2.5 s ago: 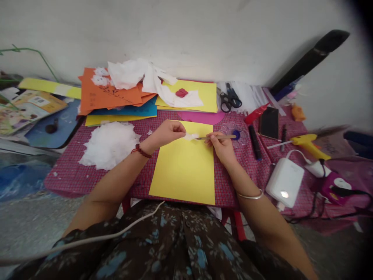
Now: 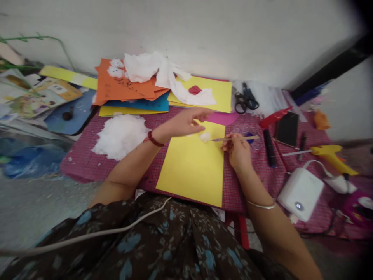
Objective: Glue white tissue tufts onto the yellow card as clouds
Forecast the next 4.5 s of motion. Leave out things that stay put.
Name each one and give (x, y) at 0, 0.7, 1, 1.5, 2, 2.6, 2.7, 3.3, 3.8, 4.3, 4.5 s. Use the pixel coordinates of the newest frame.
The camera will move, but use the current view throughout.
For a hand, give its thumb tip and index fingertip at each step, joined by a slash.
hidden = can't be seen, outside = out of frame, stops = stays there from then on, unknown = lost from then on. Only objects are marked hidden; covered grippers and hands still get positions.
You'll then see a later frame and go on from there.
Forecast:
thin wooden paintbrush: (234, 138) (236, 140) (236, 140) (235, 140) (236, 141) (226, 142) (227, 142) (231, 141) (228, 141) stops
small white tissue piece: hidden hidden hidden (145, 150) (147, 142) (195, 133) (197, 135) (203, 138) stops
left hand: (203, 129)/(213, 117) (141, 157)/(144, 154) (140, 154)/(142, 156) (143, 152)/(145, 151) (143, 139)/(140, 139) (198, 135)/(197, 133) (196, 137)/(196, 135) (192, 144)/(198, 144) stops
right hand: (233, 132)/(230, 138) (228, 136)/(226, 140) (228, 137)/(226, 140) (228, 138)/(226, 141) (227, 138)/(225, 140) (223, 139)/(220, 141) (223, 138)/(221, 141) (231, 136)/(226, 139) (227, 136)/(223, 140) stops

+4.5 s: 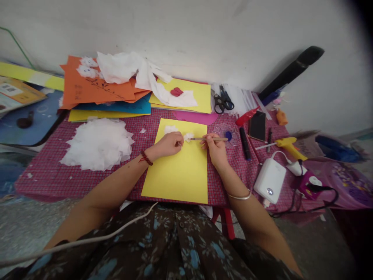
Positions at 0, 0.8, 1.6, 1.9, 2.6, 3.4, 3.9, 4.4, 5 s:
left hand: (177, 146)/(181, 148) (177, 146)/(181, 148) (184, 140)/(184, 141) (185, 137)/(186, 139) (189, 134)/(186, 136) (180, 139)/(187, 135) (188, 142)/(197, 141) (133, 142)/(138, 143) (126, 146)/(122, 146)
right hand: (207, 135)/(205, 138) (207, 135)/(204, 138) (208, 133)/(205, 137) (213, 132)/(209, 136) (204, 138)/(200, 141) (202, 143)/(197, 142) (209, 137)/(208, 140) (204, 138)/(203, 141) (204, 138)/(203, 142)

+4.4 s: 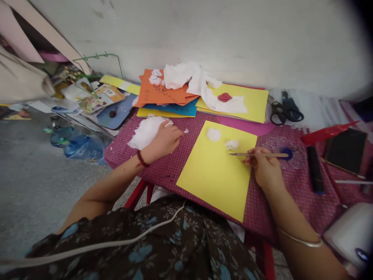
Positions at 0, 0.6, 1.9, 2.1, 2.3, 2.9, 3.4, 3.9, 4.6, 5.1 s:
thin wooden paintbrush: (259, 155) (259, 155) (261, 155) (255, 154) (255, 158) (251, 156) (254, 155) (260, 154) (245, 160) (248, 158)
small white tissue piece: hidden (172, 140) (178, 143) (196, 140) (222, 134) (225, 138) (231, 146) (234, 144) stops
left hand: (179, 139)/(182, 140) (171, 141)/(168, 140) (178, 140)/(173, 141) (199, 140)/(195, 136) (224, 134)/(221, 130) (225, 137)/(224, 135) (227, 144)/(229, 146) (228, 143)/(230, 142) (228, 138)/(230, 139) (229, 143)/(231, 145)
right hand: (253, 149)/(251, 152) (253, 149)/(249, 153) (253, 150)/(249, 153) (250, 152)/(249, 155) (249, 152)/(245, 154) (246, 152)/(239, 151) (249, 150)/(242, 149) (258, 150)/(249, 150) (240, 157)/(233, 154) (242, 156)/(237, 154)

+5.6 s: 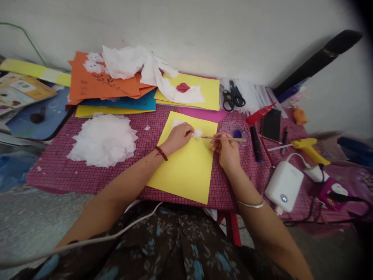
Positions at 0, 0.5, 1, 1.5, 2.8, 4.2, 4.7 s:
thin wooden paintbrush: (223, 138) (234, 138) (227, 138) (226, 138) (226, 140) (217, 138) (218, 138)
small white tissue piece: hidden hidden hidden (135, 126) (190, 136) (184, 139) (195, 137)
left hand: (190, 133)/(193, 135) (206, 159)/(208, 162) (126, 132)/(139, 132) (130, 129)/(133, 132) (190, 134)/(188, 133) (184, 137)/(183, 136) (193, 139)/(192, 139)
right hand: (223, 133)/(216, 137) (227, 133)/(221, 136) (223, 133)/(217, 137) (222, 133)/(217, 137) (222, 134)/(217, 141) (212, 134)/(209, 137) (211, 133)/(209, 136)

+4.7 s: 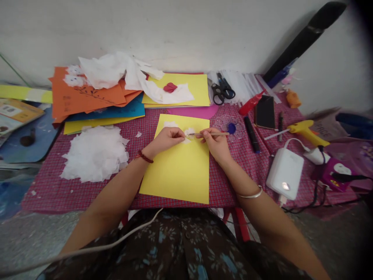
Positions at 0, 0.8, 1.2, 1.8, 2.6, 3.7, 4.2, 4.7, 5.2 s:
thin wooden paintbrush: (210, 135) (209, 138) (204, 142) (218, 135) (217, 135) (208, 136) (210, 139) (200, 145) (216, 137)
right hand: (203, 130)/(201, 134) (202, 135)/(199, 139) (198, 141)/(194, 142) (213, 130)/(210, 135) (211, 132)/(208, 136) (203, 133)/(201, 135) (204, 135)/(201, 139) (197, 145)/(192, 145) (214, 133)/(211, 136)

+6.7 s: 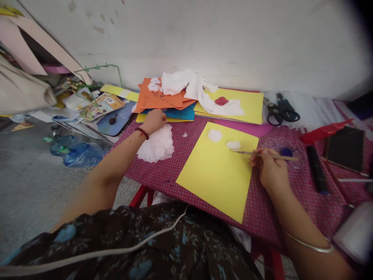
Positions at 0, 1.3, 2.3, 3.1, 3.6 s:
thin wooden paintbrush: (267, 156) (262, 151) (259, 154) (271, 154) (257, 153)
small white tissue piece: hidden (228, 148) (236, 144) stops
left hand: (165, 121)/(165, 123) (227, 148)/(228, 147) (232, 143)/(230, 145) (228, 142)/(230, 142) (225, 144)/(230, 143)
right hand: (260, 150)/(255, 153) (256, 146)/(252, 148) (254, 150)/(249, 154) (272, 147)/(263, 153) (254, 148)/(249, 152)

